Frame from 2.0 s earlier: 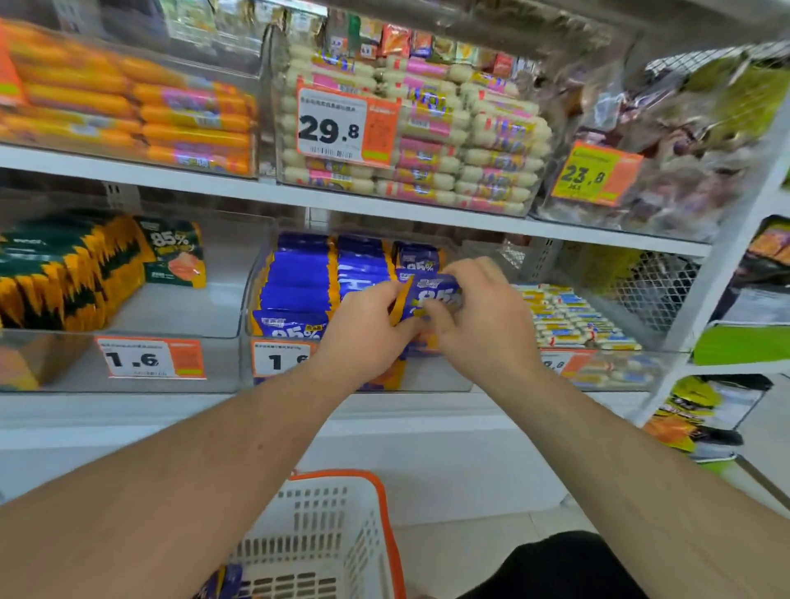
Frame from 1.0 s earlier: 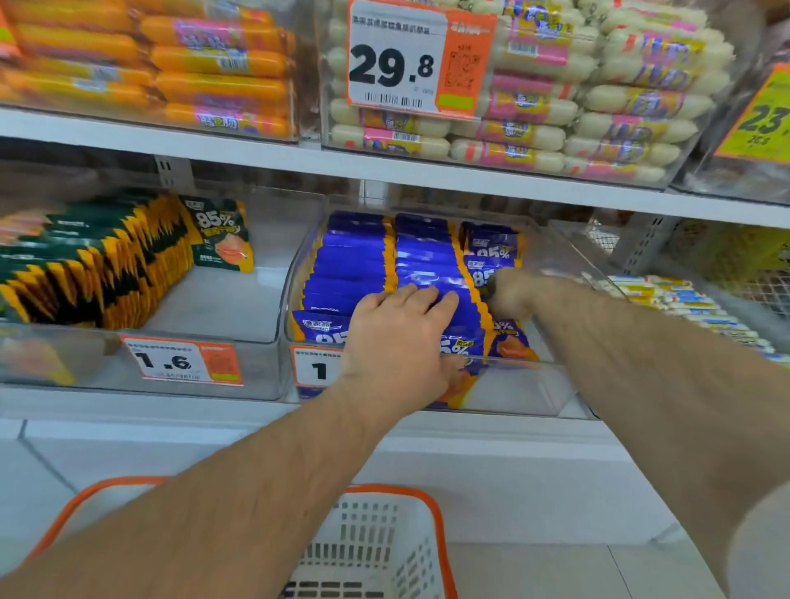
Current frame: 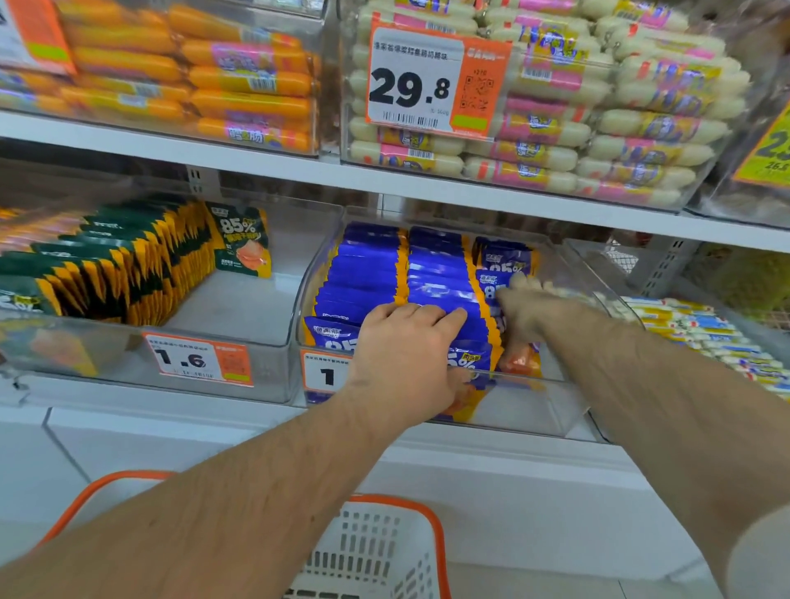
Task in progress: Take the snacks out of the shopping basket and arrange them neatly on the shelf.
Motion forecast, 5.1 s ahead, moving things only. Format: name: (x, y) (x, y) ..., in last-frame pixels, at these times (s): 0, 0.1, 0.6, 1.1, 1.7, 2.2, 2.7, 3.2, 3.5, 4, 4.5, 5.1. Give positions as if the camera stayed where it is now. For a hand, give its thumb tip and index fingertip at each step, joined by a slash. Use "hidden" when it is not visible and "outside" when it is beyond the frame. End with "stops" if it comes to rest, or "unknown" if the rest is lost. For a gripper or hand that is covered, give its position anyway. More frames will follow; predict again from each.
purple and yellow snack packet: (509, 331) (505, 325) (500, 291) (498, 293) (503, 318) (511, 339) (512, 370) stops
purple and yellow snack packet: hidden hidden hidden hidden hidden hidden hidden hidden hidden outside (324, 553) (578, 307)
left hand: (475, 357)/(464, 290) (475, 357)/(464, 291) (474, 358)/(464, 292) (475, 359)/(463, 292) (476, 357)/(465, 292) (478, 362)/(466, 291) (319, 423)/(318, 361) (153, 595)/(169, 553) (135, 582)/(138, 564) (153, 590)/(174, 547) (317, 540)/(311, 549) (468, 388)/(456, 320)
right hand: (495, 364)/(503, 304) (498, 352)/(503, 285) (495, 313)/(508, 260) (497, 317)/(512, 254) (512, 328)/(512, 280) (505, 305)/(519, 306) (328, 348)/(325, 356) outside outside outside (324, 484)/(340, 441) (578, 295)/(609, 262)

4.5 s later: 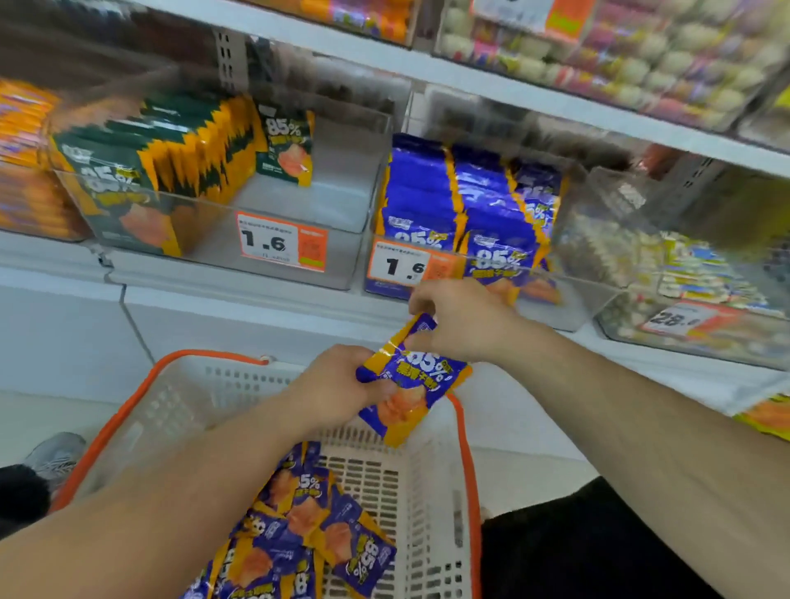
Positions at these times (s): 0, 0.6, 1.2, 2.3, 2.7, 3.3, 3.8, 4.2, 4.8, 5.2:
purple and yellow snack packet: (413, 382) (630, 187) (561, 282) (550, 294) stops
purple and yellow snack packet: (247, 579) (247, 579) (247, 579) (247, 579) (267, 559) (297, 528) (391, 404) (515, 321) (623, 188) (572, 246)
left hand: (390, 386)/(387, 391) (523, 274)/(518, 218) (485, 291)/(494, 228) (256, 403)/(268, 387) (239, 445)/(226, 438) (258, 444)/(259, 424) (360, 409)/(368, 393) (484, 338)/(487, 332) (531, 280)/(518, 197) (525, 275)/(518, 203)
right hand: (399, 344)/(408, 316) (634, 195)/(665, 167) (558, 250)/(566, 257) (307, 388)/(295, 400) unknown

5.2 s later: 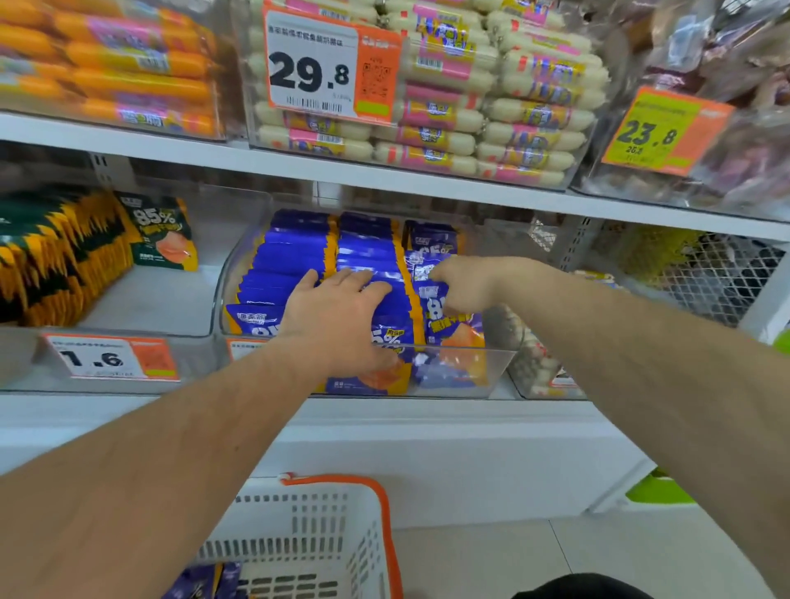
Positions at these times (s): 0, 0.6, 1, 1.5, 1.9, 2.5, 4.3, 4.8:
purple and yellow snack packet: (448, 316) (438, 328) (443, 318) (439, 311) (435, 305) (427, 271) (431, 266) (432, 265)
right hand: (450, 301)/(448, 297) (436, 367)/(424, 315) (433, 346)/(428, 289) unknown

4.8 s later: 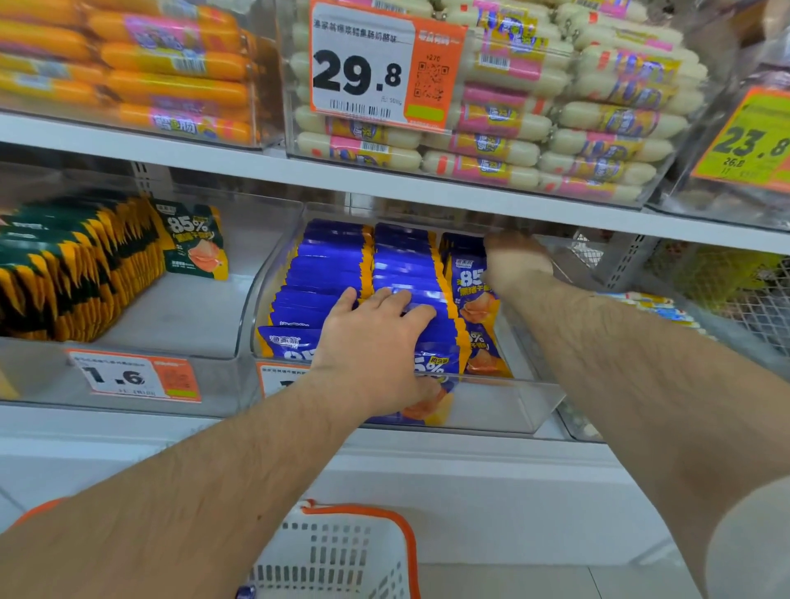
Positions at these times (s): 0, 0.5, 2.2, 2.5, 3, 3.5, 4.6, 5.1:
purple and yellow snack packet: hidden hidden outside outside outside (295, 511) (499, 338) (492, 341)
left hand: (451, 376)/(435, 296) (450, 376)/(436, 295) outside outside outside (278, 487)/(277, 473) (443, 381)/(427, 293) (439, 377)/(429, 294)

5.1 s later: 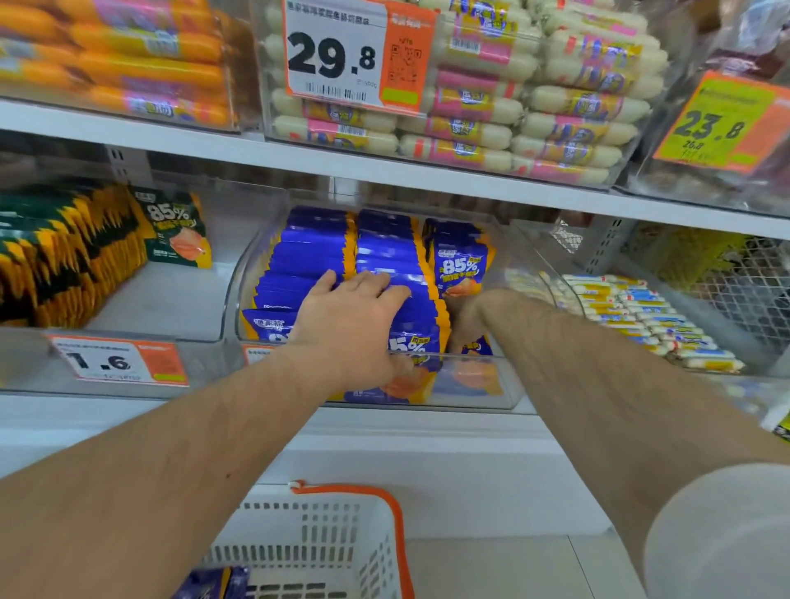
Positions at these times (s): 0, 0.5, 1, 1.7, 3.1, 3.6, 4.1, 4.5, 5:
purple and yellow snack packet: (472, 322) (466, 324) (455, 278) (457, 277) hidden hidden (454, 278) (454, 278) hidden
purple and yellow snack packet: hidden hidden hidden hidden outside outside (251, 556) (434, 405) (477, 287)
left hand: (419, 355)/(410, 277) (421, 354)/(409, 278) (420, 354)/(409, 278) (422, 354)/(410, 278) outside/(89, 546) outside/(63, 570) (225, 574)/(202, 570) (419, 419)/(412, 417) (411, 348)/(409, 276)

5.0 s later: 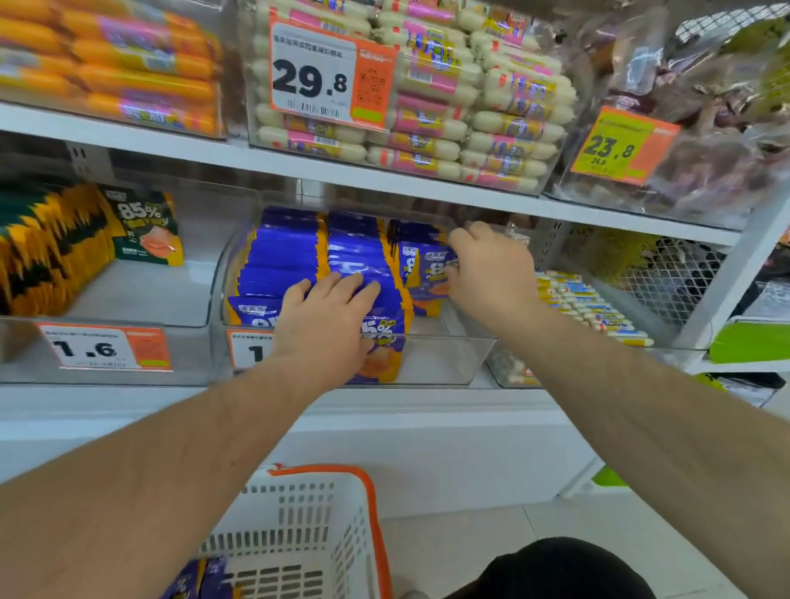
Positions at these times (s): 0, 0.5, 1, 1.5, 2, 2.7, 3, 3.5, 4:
purple and yellow snack packet: (434, 278) (422, 280) (418, 276) (418, 276) (418, 276) (418, 276) (418, 276) hidden hidden
purple and yellow snack packet: hidden hidden hidden outside outside (300, 457) (414, 356) (441, 277) (423, 281)
left hand: (379, 331)/(376, 268) (377, 329)/(376, 267) (255, 399)/(263, 371) (16, 555)/(41, 513) (8, 570)/outside (311, 477)/(295, 454) (403, 369)/(409, 341) (377, 350)/(372, 275) (361, 354)/(372, 277)
right hand: (450, 271)/(456, 242) (440, 266)/(437, 242) (299, 289)/(298, 292) outside outside (307, 402)/(278, 373) (420, 348)/(429, 318) (477, 291)/(478, 270) (449, 269)/(438, 245)

